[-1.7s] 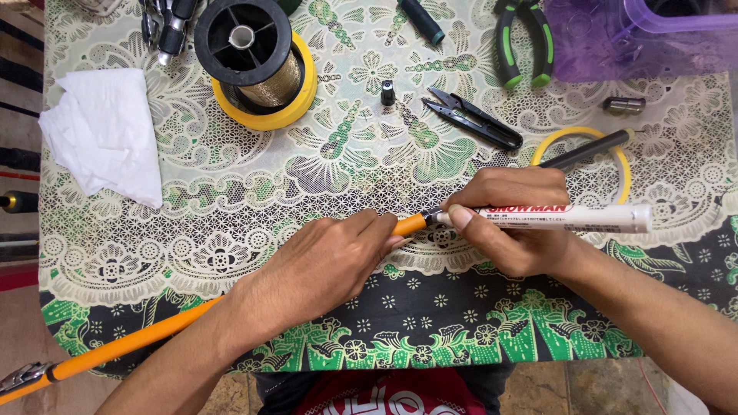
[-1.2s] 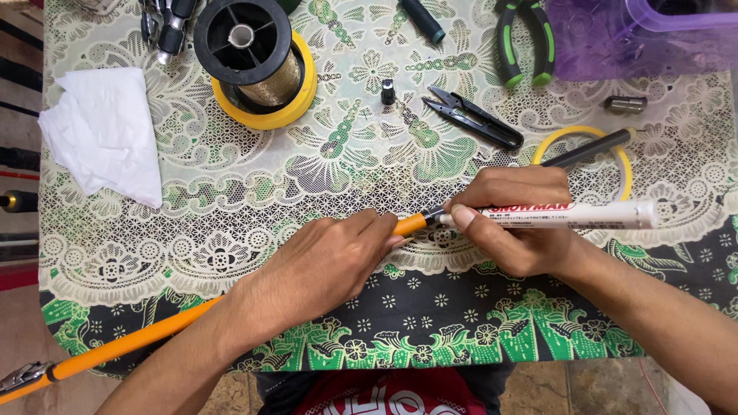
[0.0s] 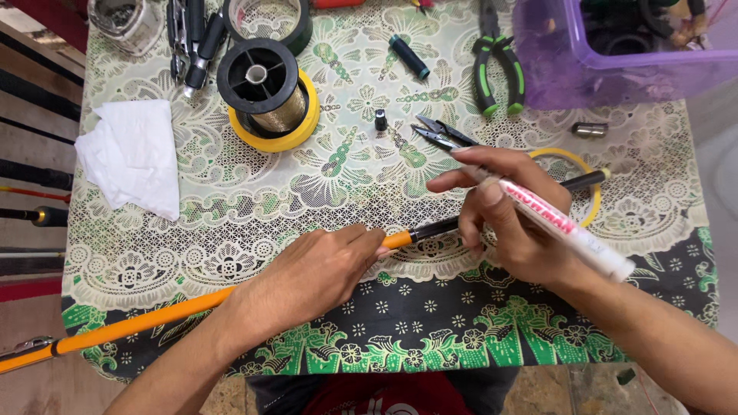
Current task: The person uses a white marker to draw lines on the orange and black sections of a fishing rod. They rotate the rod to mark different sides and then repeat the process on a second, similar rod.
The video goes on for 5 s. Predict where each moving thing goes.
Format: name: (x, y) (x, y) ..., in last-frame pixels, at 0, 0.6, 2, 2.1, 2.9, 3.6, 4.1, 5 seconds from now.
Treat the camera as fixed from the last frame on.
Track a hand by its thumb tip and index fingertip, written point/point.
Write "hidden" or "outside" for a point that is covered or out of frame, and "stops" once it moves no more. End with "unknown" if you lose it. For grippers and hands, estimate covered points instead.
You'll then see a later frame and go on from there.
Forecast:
white Snowman marker: (544, 217) (631, 247) (619, 269) (602, 274) (612, 259) (584, 276) (580, 280) (521, 298)
orange and black telescopic fishing rod: (306, 271) (293, 294) (283, 286) (282, 284) (296, 286) (286, 308) (278, 304) (276, 309)
left hand: (382, 254)/(367, 258) (365, 280)/(355, 286) (377, 284)/(369, 270) (379, 281)/(369, 270) (394, 281)/(384, 259) (403, 301)/(391, 271) (384, 297)/(372, 278) (406, 299)/(392, 277)
right hand: (486, 189)/(463, 158) (564, 230)/(571, 194) (559, 263)/(576, 236) (542, 269)/(557, 241) (570, 260)/(569, 227) (528, 277)/(535, 247) (519, 276)/(526, 248) (500, 279)/(490, 274)

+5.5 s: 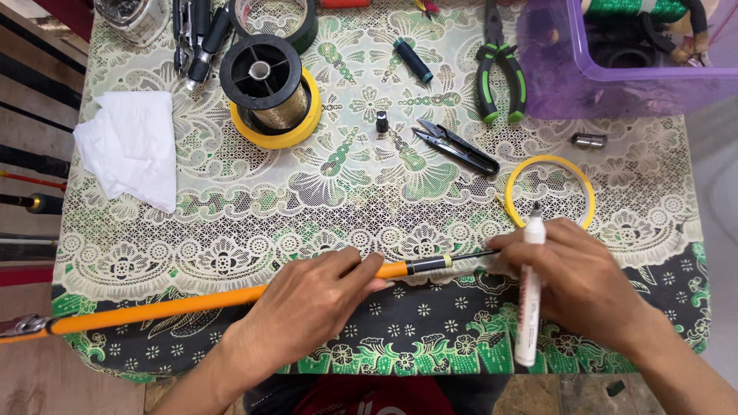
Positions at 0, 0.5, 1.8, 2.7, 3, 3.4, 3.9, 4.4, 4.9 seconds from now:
white Snowman marker: (530, 288) (525, 292) (492, 263) (486, 253) (536, 232) (554, 190) (526, 163) stops
orange and black telescopic fishing rod: (274, 292) (278, 286) (285, 272) (291, 266) (307, 256) (305, 235) (304, 222) stops
left hand: (381, 287)/(377, 260) (384, 276)/(381, 253) (331, 264)/(362, 247) (427, 266)/(410, 231) (426, 240)/(414, 234) (419, 215)/(401, 209) (411, 199)/(398, 189) (410, 198)/(398, 185) (408, 196)/(397, 181)
right hand: (508, 265)/(503, 259) (477, 279)/(492, 261) (457, 254)/(455, 236) (452, 256)/(452, 233) (488, 229)/(478, 193) (486, 179)/(459, 169) (449, 175)/(443, 171) (451, 171)/(447, 173) (453, 168)/(447, 171)

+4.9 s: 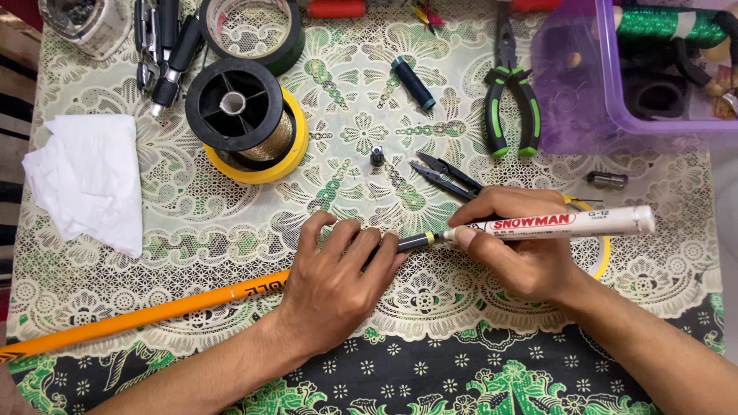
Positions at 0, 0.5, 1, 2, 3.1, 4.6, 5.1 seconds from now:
white Snowman marker: (547, 226) (536, 228) (533, 229) (534, 226) (537, 226) (533, 231) (532, 231)

